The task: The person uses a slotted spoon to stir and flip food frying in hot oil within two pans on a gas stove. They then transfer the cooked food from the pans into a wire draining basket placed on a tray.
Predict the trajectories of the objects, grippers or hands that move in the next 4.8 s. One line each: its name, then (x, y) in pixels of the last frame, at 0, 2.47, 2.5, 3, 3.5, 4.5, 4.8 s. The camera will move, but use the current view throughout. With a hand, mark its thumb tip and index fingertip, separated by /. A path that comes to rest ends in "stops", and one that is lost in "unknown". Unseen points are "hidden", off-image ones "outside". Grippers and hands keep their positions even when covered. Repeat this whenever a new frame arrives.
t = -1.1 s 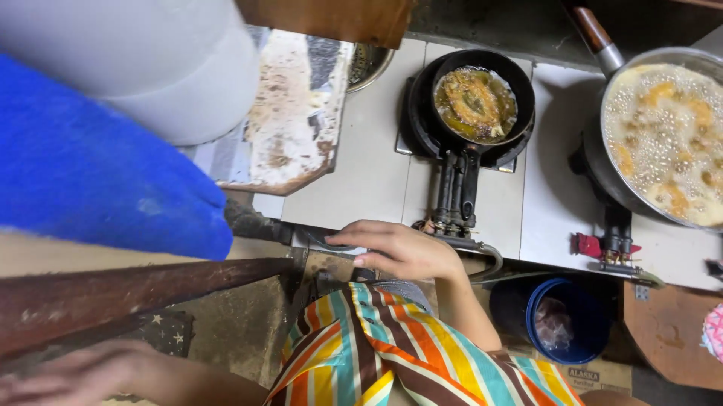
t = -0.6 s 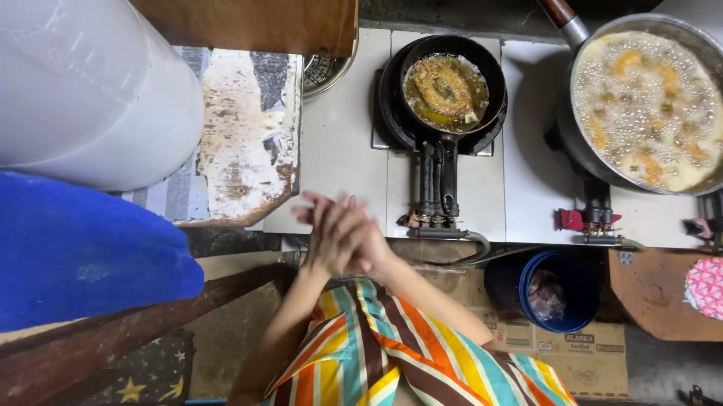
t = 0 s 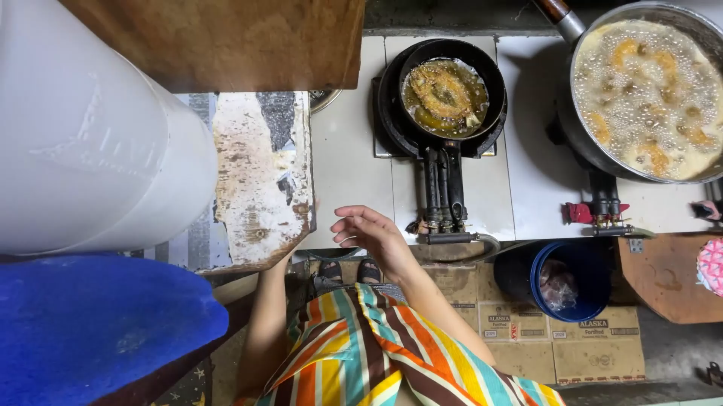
black tongs: hidden hidden hidden hidden (518, 151) (501, 117) (536, 107)
fried fish: (443, 94) (443, 94) (443, 94) (443, 94) (443, 94) (439, 96) (460, 102)
left hand: (280, 211)/(291, 202) (186, 393)/outside (184, 400)/outside unknown

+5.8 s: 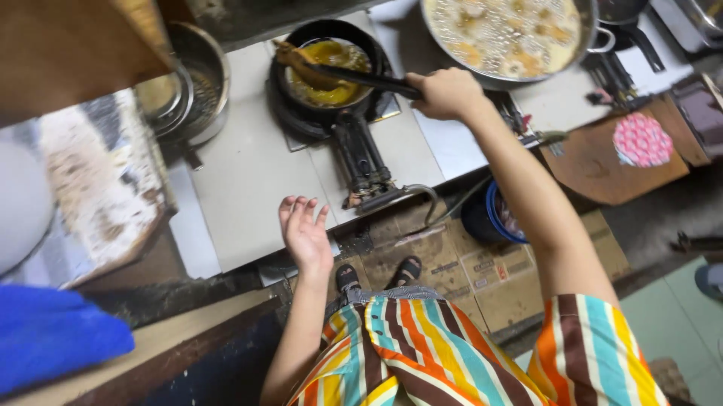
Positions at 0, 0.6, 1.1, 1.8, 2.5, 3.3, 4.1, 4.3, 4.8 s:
black tongs: (359, 78) (452, 57) (687, 4) outside outside outside outside outside outside
fried fish: (305, 65) (336, 30) outside outside outside outside outside stops
left hand: (302, 205)/(294, 200) (451, 195)/(439, 193) (561, 167)/(554, 160) (623, 115)/(625, 110) (680, 111)/(680, 108) outside outside outside (688, 94)/(683, 97)
right hand: (414, 105)/(410, 81) (458, 99)/(454, 75) (650, 60)/(650, 32) outside outside outside outside outside (675, 22)/(695, 18)

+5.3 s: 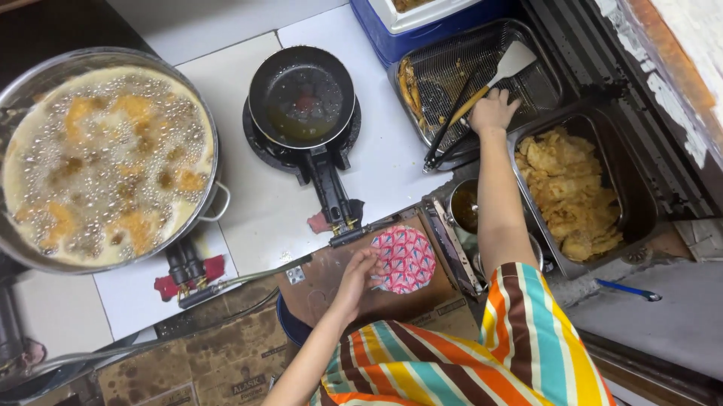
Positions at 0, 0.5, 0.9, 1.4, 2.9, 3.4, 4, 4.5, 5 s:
small fried food scrap: hidden hidden (472, 107) (395, 265) hidden hidden hidden hidden hidden
left hand: (373, 255)/(380, 253) (371, 247)/(378, 246) (364, 244)/(373, 241) (381, 281)/(381, 255) (97, 393)/(113, 370) outside/(101, 401) outside outside/(109, 403) outside
right hand: (476, 112)/(477, 108) (479, 119)/(487, 114) (468, 112)/(475, 109) (398, 263)/(398, 257) (200, 189)/(198, 186) (185, 163)/(191, 161) (192, 150)/(205, 149) (173, 158)/(190, 154) (174, 158)/(191, 155)

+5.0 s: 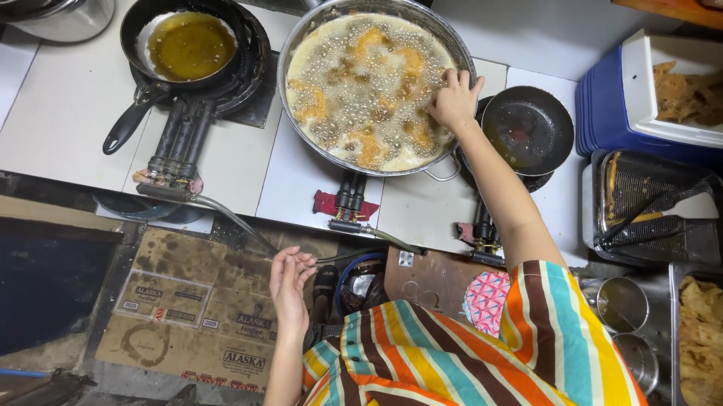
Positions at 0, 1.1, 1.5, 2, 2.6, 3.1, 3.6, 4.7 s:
small fried food scrap: hidden hidden hidden (576, 185) (639, 202) (619, 179) (620, 195) (626, 167)
left hand: (291, 258)/(298, 251) (294, 258)/(301, 250) (308, 253)/(315, 246) (407, 245)/(412, 242) (516, 258)/(518, 262) (547, 242)/(549, 247) (563, 245)/(565, 249) (574, 249)/(574, 255)
right hand: (428, 104)/(439, 109) (429, 106)/(439, 111) (450, 100)/(454, 106) (584, 188)/(585, 191) (644, 202)/(642, 204) (625, 179)/(621, 180) (629, 194)/(621, 197) (635, 172)/(631, 171)

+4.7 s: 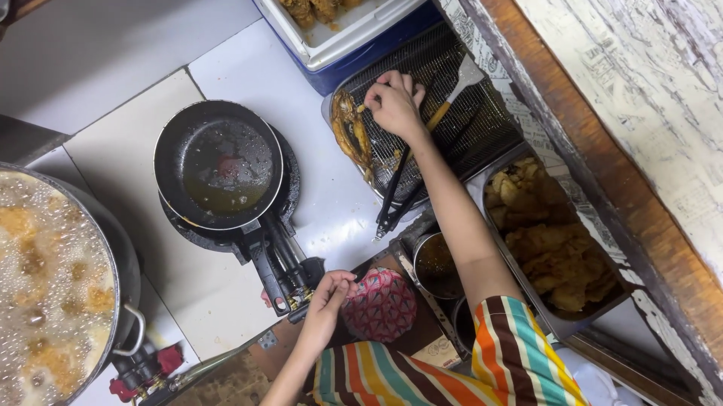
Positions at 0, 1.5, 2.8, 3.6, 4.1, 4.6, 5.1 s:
left hand: (344, 282)/(355, 279) (385, 290)/(395, 289) (375, 302)/(382, 300) (361, 305)/(369, 304) (357, 307)/(364, 303) (353, 313)/(360, 308) (336, 327)/(345, 320)
right hand: (373, 106)/(368, 109) (372, 147)/(369, 152) (363, 157)/(365, 157) (359, 156)/(360, 153) (374, 154)/(363, 156) (374, 154)/(361, 154) (357, 156)/(354, 143)

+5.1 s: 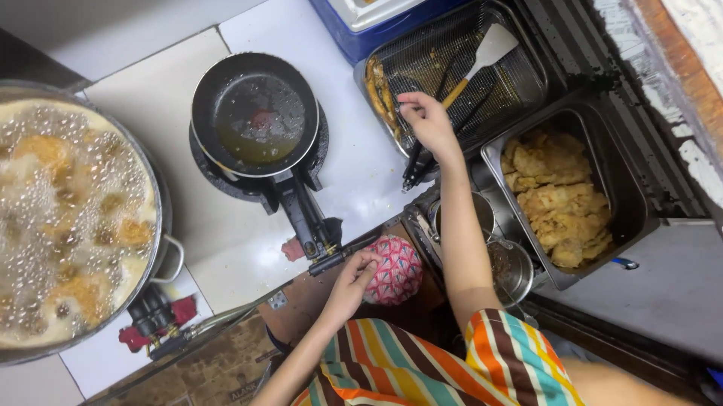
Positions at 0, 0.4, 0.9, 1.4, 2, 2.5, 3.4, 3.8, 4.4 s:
left hand: (374, 264)/(382, 260) (299, 297)/(318, 287) (178, 375)/(215, 339) outside/(200, 374) outside outside outside outside outside
right hand: (400, 109)/(397, 97) (291, 266)/(292, 245) (198, 389)/(215, 342) outside outside outside outside outside outside

